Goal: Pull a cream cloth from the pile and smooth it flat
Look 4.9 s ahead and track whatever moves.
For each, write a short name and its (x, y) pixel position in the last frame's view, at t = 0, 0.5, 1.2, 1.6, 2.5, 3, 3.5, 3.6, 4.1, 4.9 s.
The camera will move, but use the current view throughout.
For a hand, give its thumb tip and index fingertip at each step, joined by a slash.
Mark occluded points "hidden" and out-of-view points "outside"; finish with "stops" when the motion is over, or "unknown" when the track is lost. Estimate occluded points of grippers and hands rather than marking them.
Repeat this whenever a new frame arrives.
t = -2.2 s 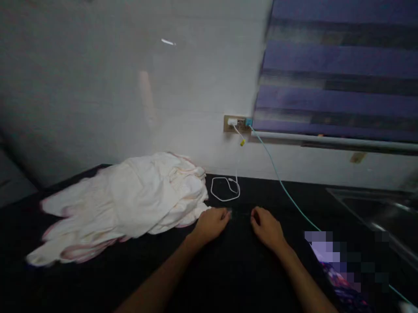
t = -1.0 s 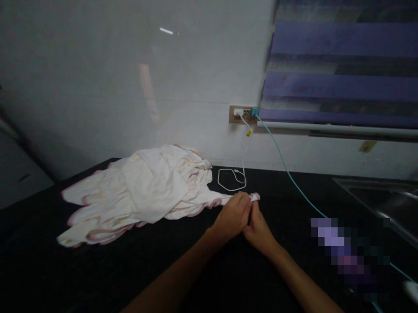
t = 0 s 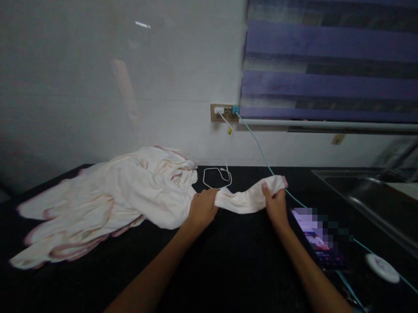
cream cloth: (199, 202) (200, 212) (215, 211) (222, 213) (219, 208) (213, 203) (219, 197) (221, 198) (221, 204) (223, 207)
left hand: (217, 201)/(219, 196) (230, 210)/(231, 200) (229, 206)/(231, 206) (238, 208)/(232, 195) (218, 185)/(226, 183) (195, 177)/(214, 174) (211, 181)/(217, 177) (212, 181)/(219, 178) (213, 186)/(206, 192) (253, 234)/(250, 222)
right hand: (262, 185)/(264, 181) (222, 230)/(219, 220) unknown

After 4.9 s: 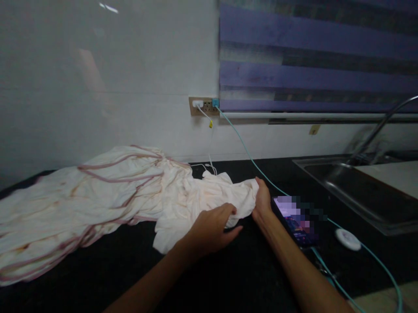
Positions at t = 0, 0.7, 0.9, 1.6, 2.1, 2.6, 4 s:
cream cloth: (206, 203) (209, 207) (216, 229) (223, 222) (211, 214) (211, 219) (220, 210)
left hand: (236, 226)/(233, 215) (214, 201)/(217, 196) (227, 204)/(228, 206) (235, 216)/(238, 206) (208, 202)/(206, 189) (255, 272)/(260, 256) (242, 244)/(252, 231)
right hand: (254, 178)/(249, 182) (246, 177)/(246, 176) (247, 177)/(248, 179) (246, 178)/(244, 172) (237, 194)/(248, 185) (249, 197)/(248, 196) (242, 194)/(245, 183)

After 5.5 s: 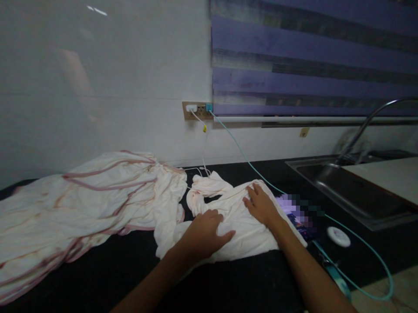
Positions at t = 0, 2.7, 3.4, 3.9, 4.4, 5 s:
cream cloth: (223, 223) (216, 217) (223, 216) (222, 220) (222, 226) (221, 226)
left hand: (232, 233)/(223, 228) (154, 176)/(141, 177) (237, 250)/(229, 238) (237, 269)/(239, 242) (270, 291)/(280, 268) (257, 267)/(264, 256)
right hand: (246, 199)/(247, 188) (243, 199)/(243, 188) (248, 198)/(246, 193) (247, 199)/(246, 193) (249, 197)/(246, 198) (246, 193)/(245, 192)

